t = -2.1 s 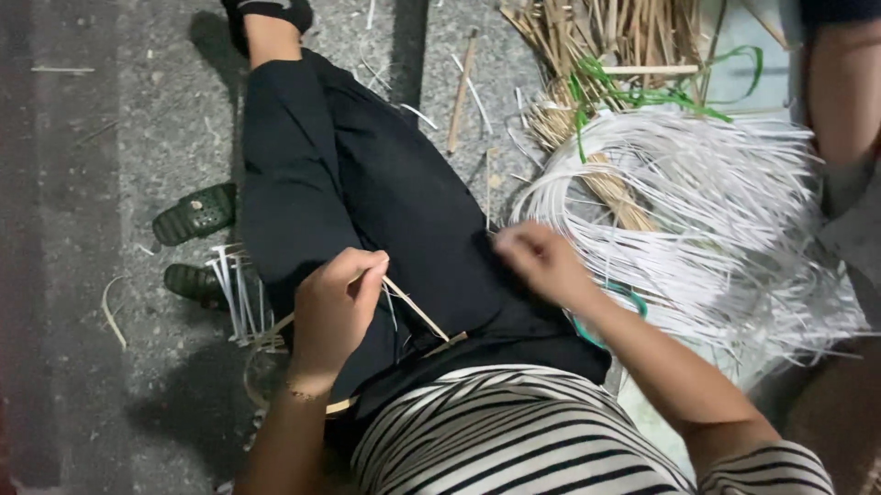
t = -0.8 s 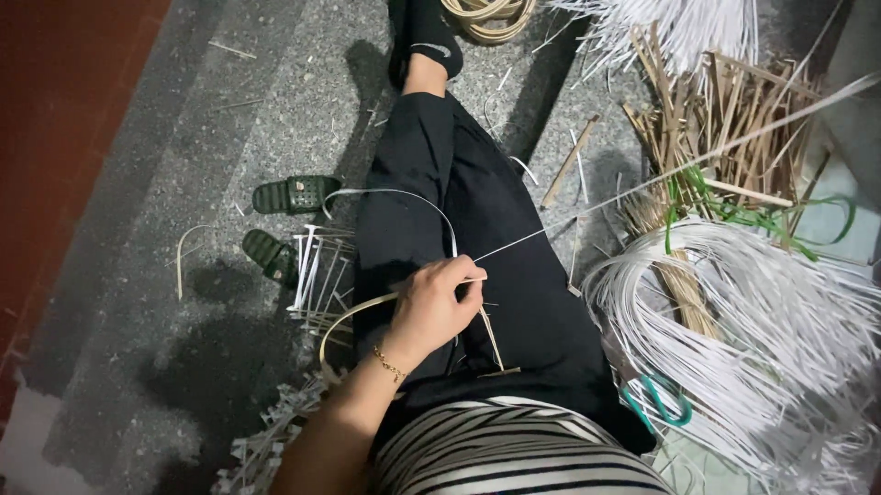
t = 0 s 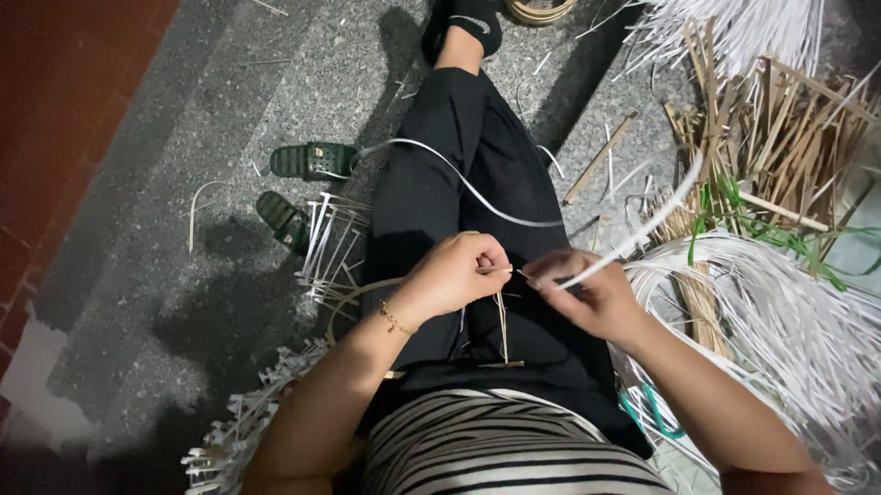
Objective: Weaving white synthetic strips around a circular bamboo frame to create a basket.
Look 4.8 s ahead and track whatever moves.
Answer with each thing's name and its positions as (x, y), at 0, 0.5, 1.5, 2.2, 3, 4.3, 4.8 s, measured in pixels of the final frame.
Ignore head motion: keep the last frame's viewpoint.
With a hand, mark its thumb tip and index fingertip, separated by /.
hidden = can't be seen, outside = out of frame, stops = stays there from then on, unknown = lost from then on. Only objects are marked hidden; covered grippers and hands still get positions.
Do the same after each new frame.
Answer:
curved bamboo frame with crossbar: (501, 313) (502, 313) (506, 313) (512, 310) (508, 310) (518, 320) (507, 300)
long white synthetic strip: (613, 256) (598, 273) (528, 195) (491, 166) (535, 190) (474, 174) (520, 176)
left hand: (508, 277)/(498, 270) (506, 278)/(505, 272) (514, 267)/(512, 263) (519, 276)/(506, 273) (500, 273)/(508, 265) (512, 299)/(512, 281) (497, 266)/(499, 257)
right hand: (544, 289)/(547, 285) (535, 298)/(529, 285) (527, 313)/(527, 299) (521, 262)/(518, 258) (526, 251)/(530, 253) (515, 264)/(522, 266) (511, 296)/(521, 283)

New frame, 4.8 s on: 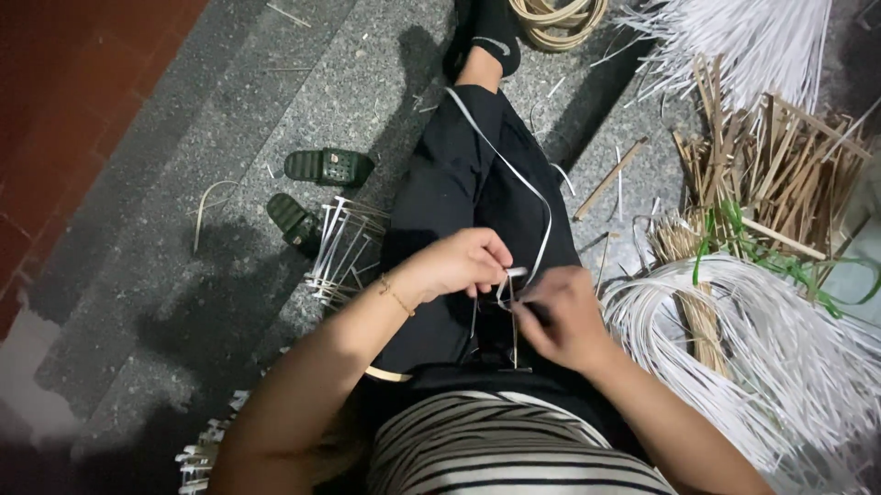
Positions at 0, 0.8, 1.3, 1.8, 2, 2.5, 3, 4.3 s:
curved bamboo frame with crossbar: (512, 311) (501, 287) (502, 306) (507, 309) (508, 312) (514, 314) (508, 307) (511, 277)
long white synthetic strip: (530, 190) (441, 318) (561, 277) (551, 260) (557, 228) (529, 194) (538, 219) (569, 220)
left hand: (503, 277)/(505, 268) (494, 259)/(486, 259) (490, 264)/(489, 264) (505, 265)/(491, 264) (504, 270)/(486, 266) (493, 276)/(496, 267) (497, 271)/(495, 264) (468, 236)/(473, 240)
right hand: (518, 305)/(528, 293) (489, 366)/(479, 349) (633, 288)/(628, 268) (614, 310)/(609, 292) (592, 255)/(583, 259) (497, 257)/(511, 265) (509, 397)/(508, 390) (577, 275)/(563, 241)

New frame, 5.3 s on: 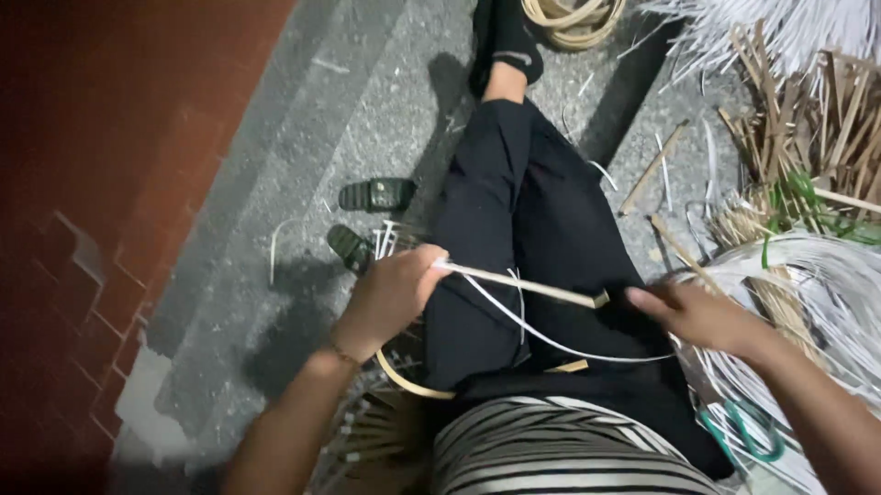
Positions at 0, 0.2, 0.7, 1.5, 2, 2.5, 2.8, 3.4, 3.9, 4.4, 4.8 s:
curved bamboo frame with crossbar: (512, 282) (548, 341) (535, 311) (542, 311) (543, 321) (514, 311) (551, 310) (535, 297) (544, 344) (546, 312) (509, 303)
long white synthetic strip: (551, 341) (558, 332) (492, 279) (507, 345) (633, 232) (514, 307) (493, 312) (613, 325) (588, 345) (509, 342) (529, 293)
left hand: (446, 266)/(439, 263) (490, 316)/(478, 312) (478, 296)/(471, 299) (490, 298)/(484, 294) (485, 307)/(487, 306) (495, 314)/(495, 312) (496, 322)/(494, 323) (480, 292)/(491, 281) (490, 328)/(477, 314) (504, 306)/(488, 304) (491, 305)/(476, 308)
right hand: (631, 297)/(640, 309) (508, 292)/(478, 279) (512, 273)/(520, 256) (541, 392)/(533, 401) (795, 210)/(772, 207) (536, 319)/(537, 310) (523, 314)/(517, 318) (525, 375)/(501, 357) (524, 281)/(500, 256) (529, 390)/(527, 396) (546, 303)/(534, 303)

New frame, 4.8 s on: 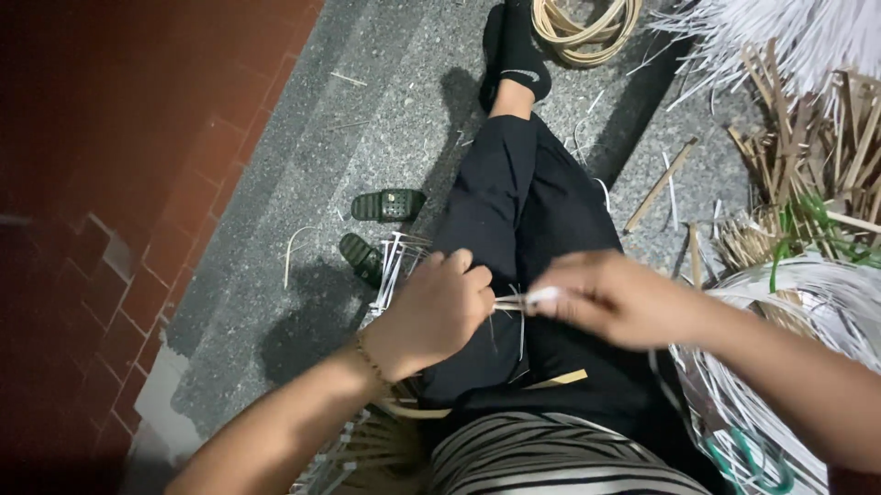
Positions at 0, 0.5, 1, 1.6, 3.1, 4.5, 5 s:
curved bamboo frame with crossbar: (509, 305) (528, 316) (515, 310) (545, 401) (535, 343) (543, 352) (540, 355)
long white synthetic strip: (530, 296) (518, 297) (512, 323) (522, 382) (526, 287) (520, 362) (521, 343)
left hand: (491, 306)/(476, 310) (500, 313)/(487, 311) (489, 309)/(478, 315) (511, 393)/(514, 372) (504, 329)/(483, 337) (515, 348)/(510, 344) (509, 352)/(499, 351)
right hand: (545, 307)/(535, 306) (546, 304)/(538, 308) (551, 344)/(542, 353) (534, 367)/(533, 382) (547, 275)/(550, 288) (533, 405)/(514, 400) (529, 338)/(531, 348)

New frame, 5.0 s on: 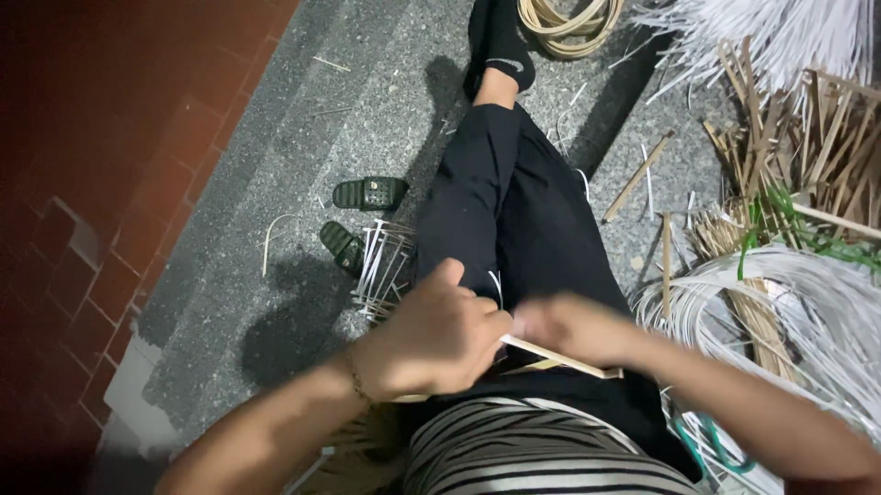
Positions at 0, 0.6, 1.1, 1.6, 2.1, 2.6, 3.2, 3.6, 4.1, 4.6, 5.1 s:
curved bamboo frame with crossbar: (529, 348) (521, 341) (516, 311) (533, 390) (517, 356) (503, 331) (521, 378) (515, 357) (505, 334) (508, 330) (510, 344)
long white synthetic strip: (509, 337) (517, 309) (504, 344) (614, 358) (513, 308) (530, 336) (521, 336) (518, 312) (530, 356) (509, 379) (513, 368)
left hand: (499, 345)/(489, 344) (488, 332)/(471, 334) (480, 314)/(473, 316) (506, 390)/(490, 379) (503, 360)/(487, 353) (486, 336)/(474, 333) (488, 368)/(481, 363) (505, 362)/(490, 356) (495, 339)/(481, 335) (496, 333)/(480, 335) (508, 349)/(507, 347)
right hand: (518, 333)/(519, 342) (549, 300)/(540, 312) (544, 377)/(518, 368) (534, 365)/(533, 375) (532, 303)/(527, 307) (537, 345)/(534, 351) (530, 337)/(543, 349) (535, 308)/(540, 323) (542, 378)/(526, 373) (534, 413)/(519, 427) (529, 396)/(516, 396)

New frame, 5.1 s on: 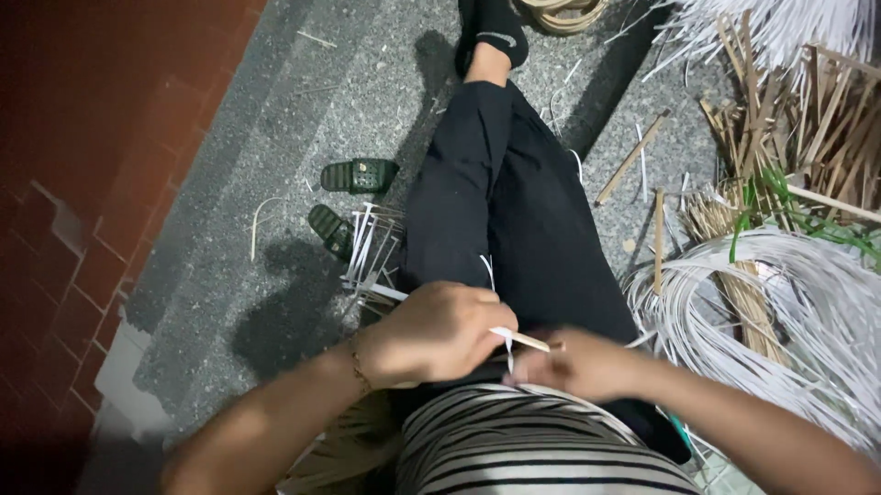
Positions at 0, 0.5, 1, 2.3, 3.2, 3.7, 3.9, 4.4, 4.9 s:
curved bamboo frame with crossbar: (507, 334) (412, 305) (392, 296) (394, 295) (398, 300) (400, 278) (391, 262) (389, 241) (398, 258)
long white synthetic strip: (509, 357) (518, 322) (537, 335) (517, 360) (518, 346) (514, 311) (601, 191) (435, 199) (443, 218)
left hand: (505, 339)/(503, 336) (499, 362)/(494, 352) (494, 327)/(483, 325) (505, 332)/(506, 326) (510, 332)/(505, 330) (514, 316)/(509, 310) (503, 283)/(507, 278) (480, 249)/(490, 246) (486, 265)/(491, 261)
right hand: (524, 385)/(512, 384) (528, 331)/(539, 339) (534, 345)/(527, 348) (538, 394)/(536, 402) (534, 373)/(531, 376) (536, 311)/(531, 309) (530, 267)/(516, 250) (523, 293)/(510, 273) (508, 290)/(494, 271)

